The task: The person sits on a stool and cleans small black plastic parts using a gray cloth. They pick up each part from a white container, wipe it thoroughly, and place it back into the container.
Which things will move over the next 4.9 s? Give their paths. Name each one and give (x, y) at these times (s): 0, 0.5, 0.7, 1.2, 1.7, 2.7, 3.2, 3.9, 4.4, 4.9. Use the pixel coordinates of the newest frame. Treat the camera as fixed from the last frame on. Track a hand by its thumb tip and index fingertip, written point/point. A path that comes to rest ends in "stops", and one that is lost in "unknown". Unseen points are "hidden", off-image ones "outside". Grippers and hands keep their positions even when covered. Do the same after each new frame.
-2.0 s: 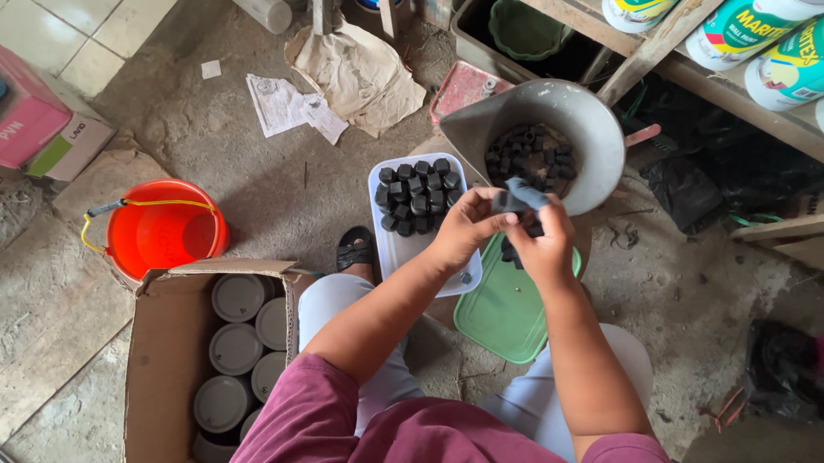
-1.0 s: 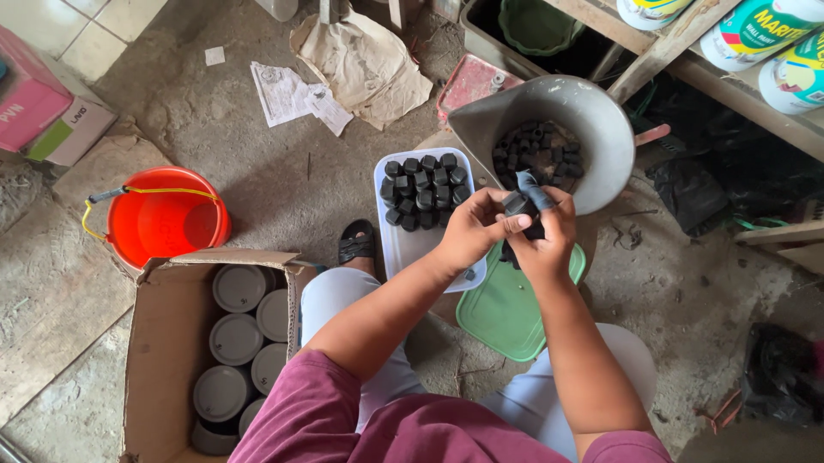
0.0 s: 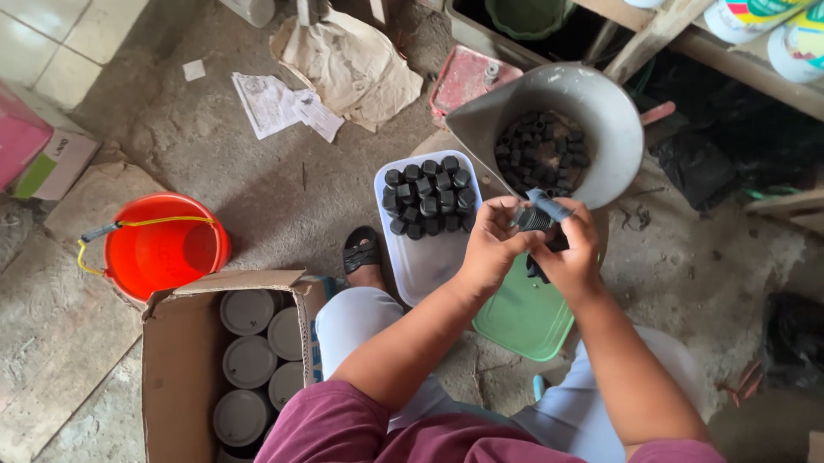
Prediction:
gray cloth: (550, 221) (557, 224) (559, 224) (565, 224) (551, 232) (568, 237) (562, 237) (549, 234) (551, 231) (561, 247)
large black hexagonal plastic cap: (529, 217) (530, 221) (524, 212) (524, 213) (524, 210) (526, 212) (532, 213) (515, 216) (526, 224) (499, 214)
left hand: (541, 235)/(516, 203) (548, 242)/(520, 206) (547, 230)/(509, 197) (546, 228)/(515, 203) (536, 225)/(510, 203) (540, 227)/(506, 206) (547, 233)/(512, 195) (524, 227)/(521, 193) (526, 235)/(532, 189) (509, 228)/(511, 194)
right hand: (533, 223)/(538, 207) (536, 227)/(542, 204) (542, 225)/(544, 213) (555, 220)/(559, 221) (537, 231)/(541, 228) (574, 231)/(572, 228) (568, 230)/(561, 227) (532, 240)/(537, 227) (547, 228)/(548, 224) (581, 213)/(573, 241)

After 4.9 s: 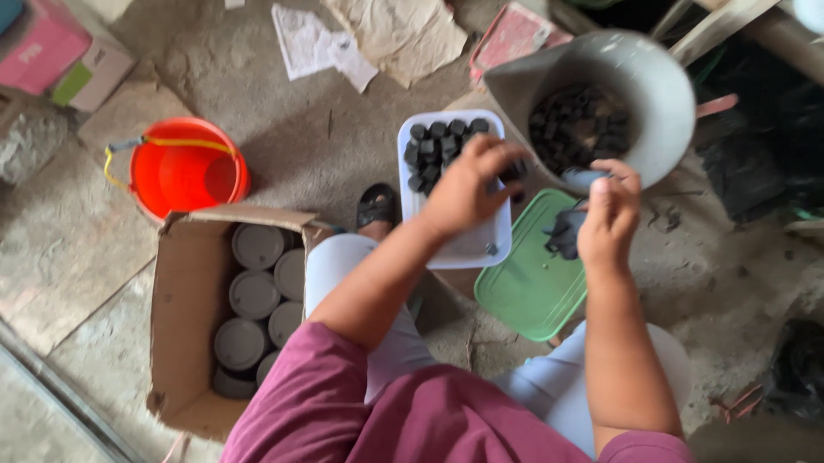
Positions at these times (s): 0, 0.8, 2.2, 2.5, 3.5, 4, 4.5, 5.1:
gray cloth: (570, 219) (584, 220) (556, 288) (553, 298) (571, 191) (553, 192) (561, 188) (557, 196)
large black hexagonal plastic cap: (511, 172) (427, 160) hidden hidden hidden (423, 157) stops
left hand: (519, 190)/(527, 152) (413, 169)/(419, 152) (526, 126)/(534, 106) (520, 112)/(524, 107) (534, 179)/(526, 138) (544, 192)/(534, 163) (542, 189)/(534, 147) (539, 173)/(519, 152)
right hand: (599, 185)/(585, 215) (608, 189)/(595, 206) (525, 247)/(537, 252) (522, 251)/(533, 257) (557, 193)/(569, 171) (549, 183)/(554, 191) (543, 183)/(558, 197) (545, 183)/(561, 200)

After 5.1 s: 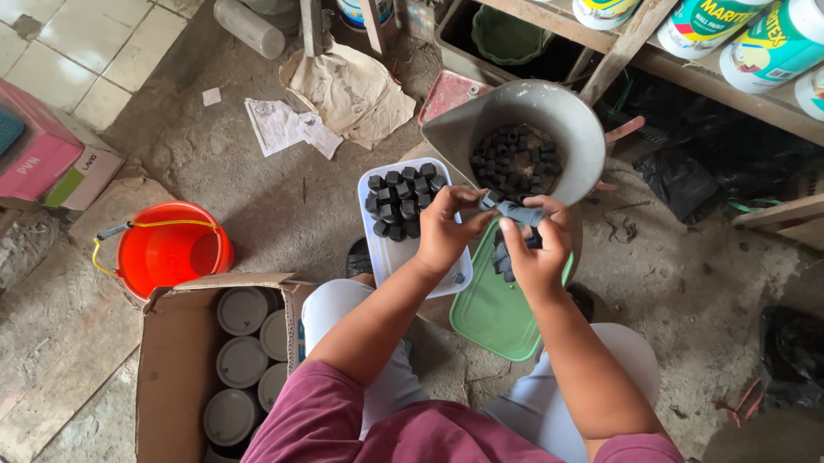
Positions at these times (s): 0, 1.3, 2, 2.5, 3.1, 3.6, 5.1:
gray cloth: (514, 231) (509, 223) (509, 238) (529, 235) (520, 248) (518, 227) (516, 234)
small black plastic part: (487, 201) (489, 192) (504, 207) (509, 210) (508, 218) (497, 216) (488, 214)
left hand: (496, 214)/(476, 199) (488, 196)/(489, 175) (506, 219)/(506, 194) (501, 215)/(502, 207) (520, 235)/(515, 204) (499, 220)/(498, 214) (484, 211)/(487, 206)
right hand: (500, 222)/(518, 234) (484, 222)/(507, 188) (508, 214)/(511, 206) (506, 220)/(516, 204) (519, 213)/(523, 203) (495, 227)/(508, 214) (503, 249)/(513, 236)

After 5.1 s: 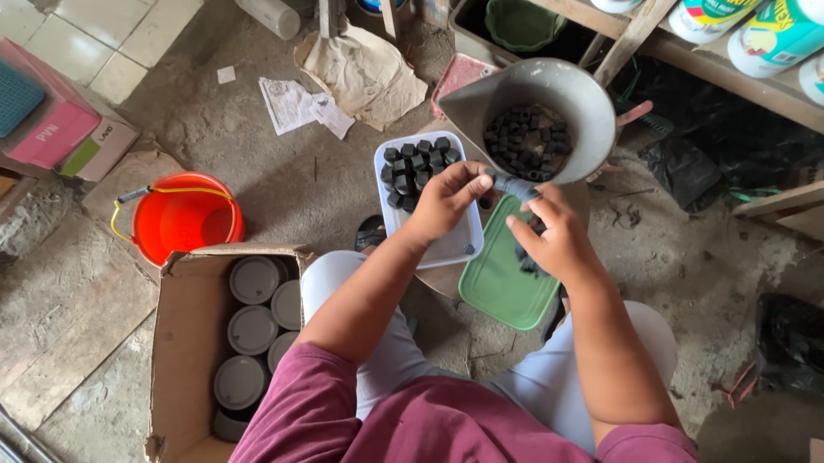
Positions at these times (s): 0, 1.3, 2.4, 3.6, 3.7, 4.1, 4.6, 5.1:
gray cloth: (523, 206) (538, 223) (538, 283) (519, 220) (517, 221) (524, 202) (528, 256) (531, 229)
small black plastic part: (496, 183) (463, 245) (454, 250) stops
small black plastic part: hidden hidden hidden (490, 159) (491, 160) (492, 160) (506, 163) (502, 175)
left hand: (492, 182)/(494, 178) (454, 240)/(457, 239) (508, 159)/(508, 147) (488, 164)/(486, 147) (492, 168)/(487, 148) (498, 174)/(492, 147) (508, 189)/(495, 134) (516, 195)/(505, 165)
right hand: (510, 221)/(520, 208) (529, 212)/(529, 196) (506, 247)/(513, 250) (513, 194)/(516, 181) (512, 198)/(515, 184) (504, 209)/(515, 190) (542, 219)/(536, 208) (536, 198)/(540, 188)

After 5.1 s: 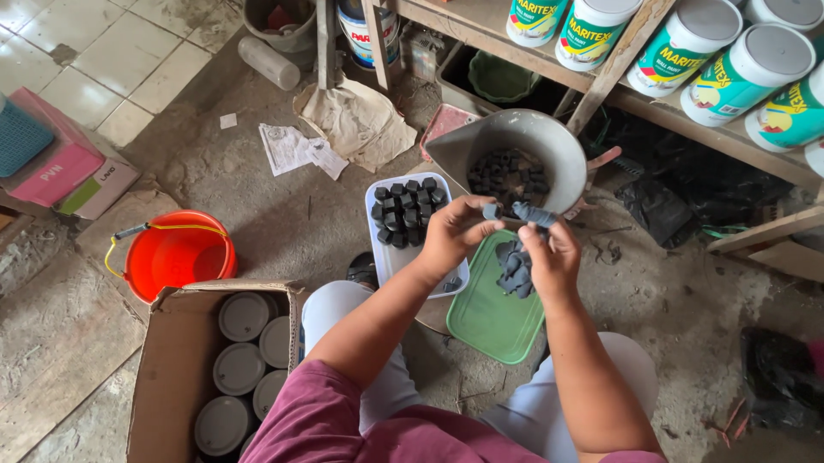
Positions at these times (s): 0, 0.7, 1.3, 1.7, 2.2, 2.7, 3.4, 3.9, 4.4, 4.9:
gray cloth: (518, 258) (505, 256) (513, 245) (500, 259) (512, 249) (512, 247) (507, 226) (512, 240) (528, 338) (513, 392)
small black plastic part: (491, 211) (488, 208) (491, 221) (494, 221) (489, 214) (497, 226) (496, 209) (501, 220) (520, 320) (513, 360)
left hand: (503, 228)/(493, 202) (496, 223)/(484, 209) (499, 233)/(488, 216) (497, 235)/(488, 216) (491, 224)/(483, 207) (504, 232)/(497, 216) (485, 206)/(495, 194) (495, 221)/(499, 206) (524, 320)/(524, 305) (512, 371)/(511, 352)
right hand: (520, 231)/(524, 223) (493, 242)/(504, 241) (510, 242)/(522, 247) (497, 233)/(508, 224) (504, 230)/(515, 232) (512, 217)/(521, 224) (499, 225)/(503, 204) (499, 238)/(506, 223) (521, 324)/(532, 320) (519, 353)/(517, 365)

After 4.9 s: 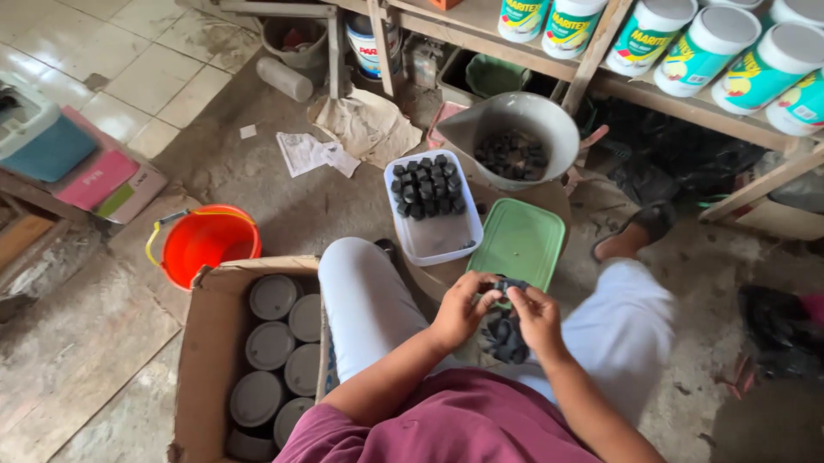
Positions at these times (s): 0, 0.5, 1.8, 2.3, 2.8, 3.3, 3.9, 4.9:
gray cloth: (506, 327) (512, 291) (519, 286) (511, 296) (509, 320) (486, 286) (501, 290) (490, 306)
small black plastic part: (501, 286) (499, 266) (506, 270) (496, 265) (477, 272) (459, 260) (440, 252) (437, 259)
left hand: (500, 295)/(499, 280) (497, 267)/(489, 257) (502, 274)/(503, 271) (486, 260)/(490, 262) (482, 281)/(477, 266) (460, 256)/(458, 259) (436, 256)/(440, 246) (462, 179)/(461, 170)
right hand: (508, 291)/(508, 304) (505, 275)/(507, 265) (510, 272)/(517, 265) (509, 271)/(512, 269) (508, 279)/(494, 287) (473, 279)/(477, 279) (492, 278)/(495, 277) (495, 273)/(493, 280)

